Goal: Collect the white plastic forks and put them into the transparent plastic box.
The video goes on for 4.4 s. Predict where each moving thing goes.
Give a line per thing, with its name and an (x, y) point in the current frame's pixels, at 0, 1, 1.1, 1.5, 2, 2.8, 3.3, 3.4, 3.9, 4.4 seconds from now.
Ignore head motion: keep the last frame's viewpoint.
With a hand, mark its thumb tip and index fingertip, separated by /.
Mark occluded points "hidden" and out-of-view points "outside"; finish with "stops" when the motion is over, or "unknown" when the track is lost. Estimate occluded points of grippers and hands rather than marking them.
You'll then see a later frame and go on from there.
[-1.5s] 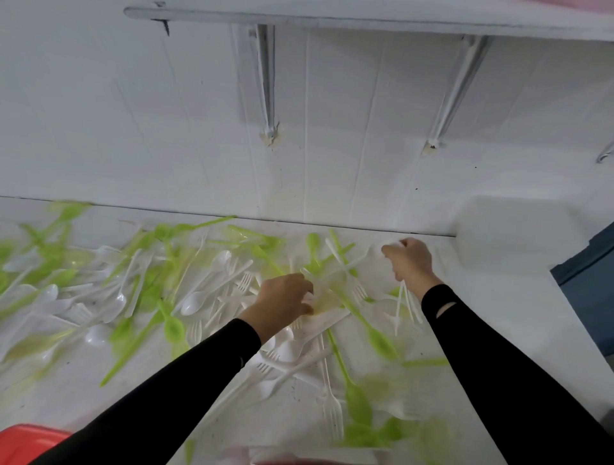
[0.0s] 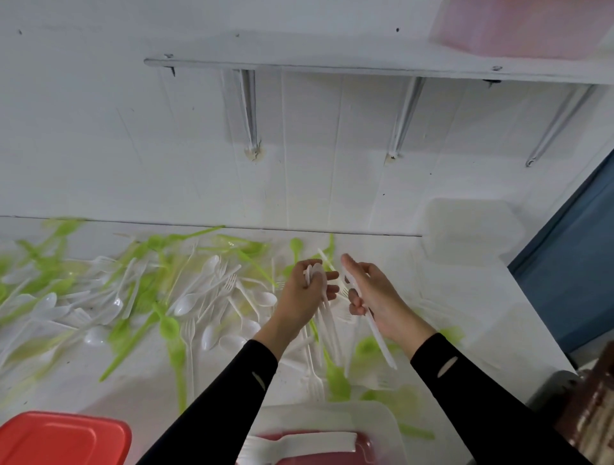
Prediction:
stack of white plastic spoons: (321, 302) (317, 303) (325, 321) (325, 326) (208, 311) (208, 332) (196, 321) (201, 307) (300, 263) (315, 302)
white plastic spoon: (370, 321) (364, 328) (360, 325) (341, 320) hidden hidden hidden hidden hidden hidden
pair of white plastic spoons: hidden hidden hidden hidden hidden (272, 310) (315, 263) (331, 260) (366, 263) (351, 272)
left hand: (319, 269)/(323, 265) (311, 256)/(310, 262) (339, 271)/(333, 279) (345, 295)/(350, 290) (212, 274)/(224, 275) (232, 336)/(213, 333) (227, 289)/(220, 292) (223, 266)/(218, 269) (295, 228)/(291, 229) (324, 260)/(319, 253)
right hand: (341, 255)/(345, 270) (372, 247)/(363, 274) (375, 247)/(362, 273) (365, 252)/(339, 274) (281, 317)/(272, 320) (267, 332)/(279, 327) (318, 260)/(322, 263) (334, 255)/(336, 256) (366, 255)/(378, 263) (342, 269)/(352, 271)

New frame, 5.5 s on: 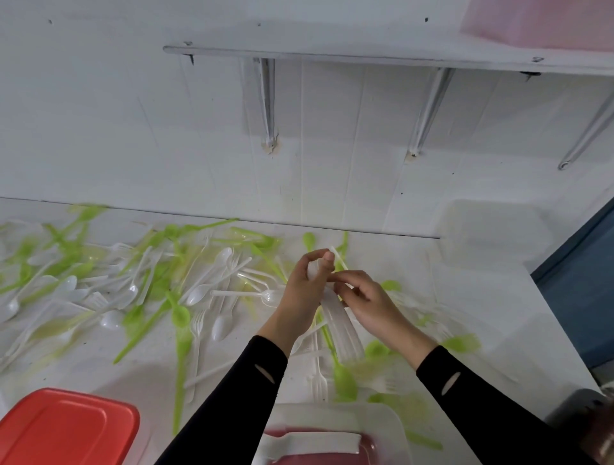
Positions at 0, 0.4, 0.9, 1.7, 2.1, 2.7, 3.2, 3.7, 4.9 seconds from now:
stack of white plastic spoons: (334, 307) (333, 293) (345, 286) (330, 317) (327, 318) (363, 276) (359, 277) (356, 277) (334, 296)
white plastic spoon: (248, 294) (248, 294) (262, 298) (257, 290) (274, 227) (328, 275) (335, 273) (335, 280) hidden
left hand: (335, 253)/(333, 253) (326, 244)/(324, 256) (254, 291)/(261, 286) (257, 284)/(260, 282) (282, 235)/(275, 232) (331, 267)/(336, 276) (339, 273)/(341, 277) (338, 272)/(330, 272) (333, 257)/(337, 258)
right hand: (336, 281)/(323, 275) (324, 300)/(314, 270) (336, 290)/(333, 271) (316, 326)/(317, 300) (330, 322)/(334, 316) (345, 278)/(341, 287) (344, 282)/(342, 286) (342, 286)/(333, 275) (313, 317)/(325, 301)

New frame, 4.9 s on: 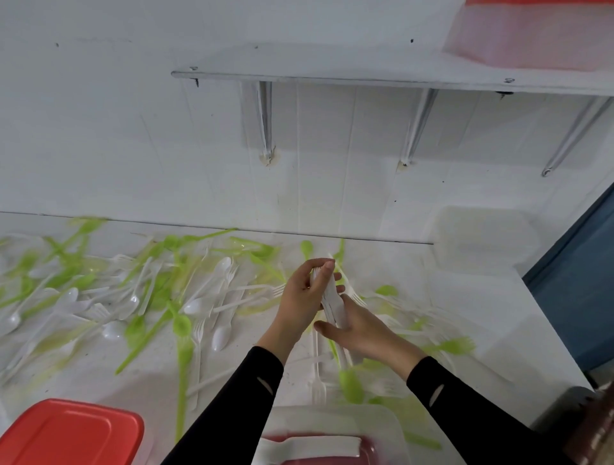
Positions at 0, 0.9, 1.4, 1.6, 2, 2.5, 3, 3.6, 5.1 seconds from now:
stack of white plastic spoons: (332, 302) (292, 286) outside (284, 457) (286, 443) (304, 462) (304, 462) (304, 462) hidden
bunch of white plastic spoons: hidden hidden hidden hidden hidden hidden hidden (119, 287) (86, 298)
small bunch of white plastic spoons: hidden hidden hidden hidden hidden hidden hidden (204, 298) (108, 312)
left hand: (331, 263)/(335, 264) (227, 294)/(253, 290) (246, 382)/(250, 389) (244, 382)/(248, 390) (243, 383)/(252, 387) (209, 348)/(227, 352) (190, 304)/(194, 303) (139, 247)/(146, 253) (89, 275)/(102, 273)
right hand: (313, 321)/(323, 306) (305, 319)/(300, 298) outside outside/(295, 450) outside/(312, 448) (244, 360)/(272, 369) (240, 336)/(216, 324) (205, 305)/(206, 300) (87, 312)/(84, 318)

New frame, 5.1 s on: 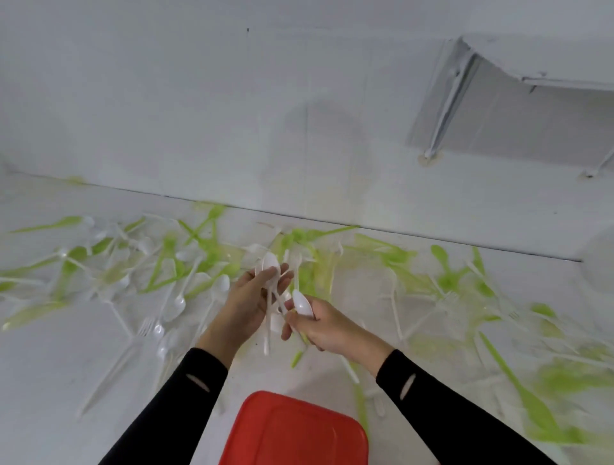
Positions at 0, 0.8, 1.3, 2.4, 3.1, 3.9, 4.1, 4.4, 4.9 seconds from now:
bunch of white plastic spoons: (269, 292) (132, 356) (153, 349) (123, 334) (111, 299) (171, 310) (188, 294) (182, 262) (197, 265)
small bunch of white plastic spoons: (305, 312) (288, 306) (253, 294) (198, 304) (176, 288) (264, 302) (272, 305) (288, 303) (346, 255)
left hand: (273, 270)/(278, 268) (154, 340)/(148, 352) (172, 344)/(155, 347) (129, 306)/(141, 296) (104, 265)/(115, 263) (173, 305)/(186, 308) (193, 295)/(197, 292) (200, 247)/(199, 243) (216, 261)/(215, 261)
right hand: (287, 310)/(283, 315) (309, 320)/(295, 311) (240, 295)/(249, 288) (186, 319)/(192, 323) (166, 293)/(174, 299) (262, 324)/(274, 307) (265, 332)/(280, 316) (294, 315)/(301, 320) (327, 261)/(332, 264)

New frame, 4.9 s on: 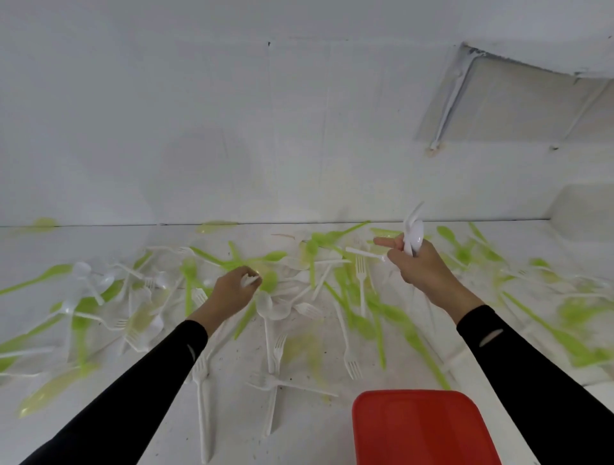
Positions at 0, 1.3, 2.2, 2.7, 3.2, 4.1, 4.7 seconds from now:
bunch of white plastic spoons: (240, 288) (235, 272) (249, 274) (252, 273) (267, 280) (282, 274) (489, 278)
small bunch of white plastic spoons: (413, 244) (407, 231) (357, 277) (374, 280) (322, 279) (395, 248) (560, 258)
left hand: (260, 280)/(256, 281) (248, 243)/(252, 239) (269, 258)/(268, 241) (251, 270)/(273, 264) (272, 276)/(273, 272) (293, 234)/(309, 223) (499, 242)/(518, 222)
right hand: (391, 255)/(402, 255) (392, 216)/(380, 216) (346, 280)/(360, 284) (367, 296)/(385, 301) (325, 281)/(328, 278) (369, 255)/(376, 258) (528, 241)/(524, 235)

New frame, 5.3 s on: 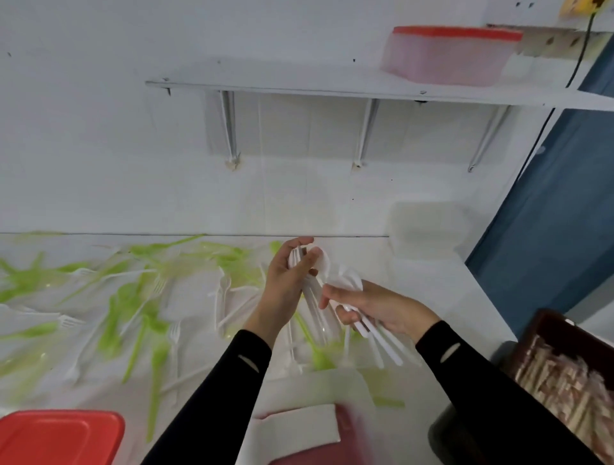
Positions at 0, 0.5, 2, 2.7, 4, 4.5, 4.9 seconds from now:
bunch of white plastic spoons: (312, 290) (313, 298) (330, 306) (319, 307) (323, 306) (315, 301) (313, 289)
small bunch of white plastic spoons: (365, 321) (373, 306) (365, 298) hidden hidden hidden hidden
left hand: (319, 249)/(313, 243) (303, 259)/(305, 255) (338, 266)/(341, 264) (323, 261)/(312, 260) (321, 271)/(314, 263) (314, 258)/(301, 257) (306, 255)/(297, 256)
right hand: (321, 284)/(323, 305) (345, 263)/(347, 292) (333, 256)/(329, 262) (331, 303)/(311, 273) (325, 281)/(318, 277) (329, 293)/(308, 278) (310, 308)/(309, 269)

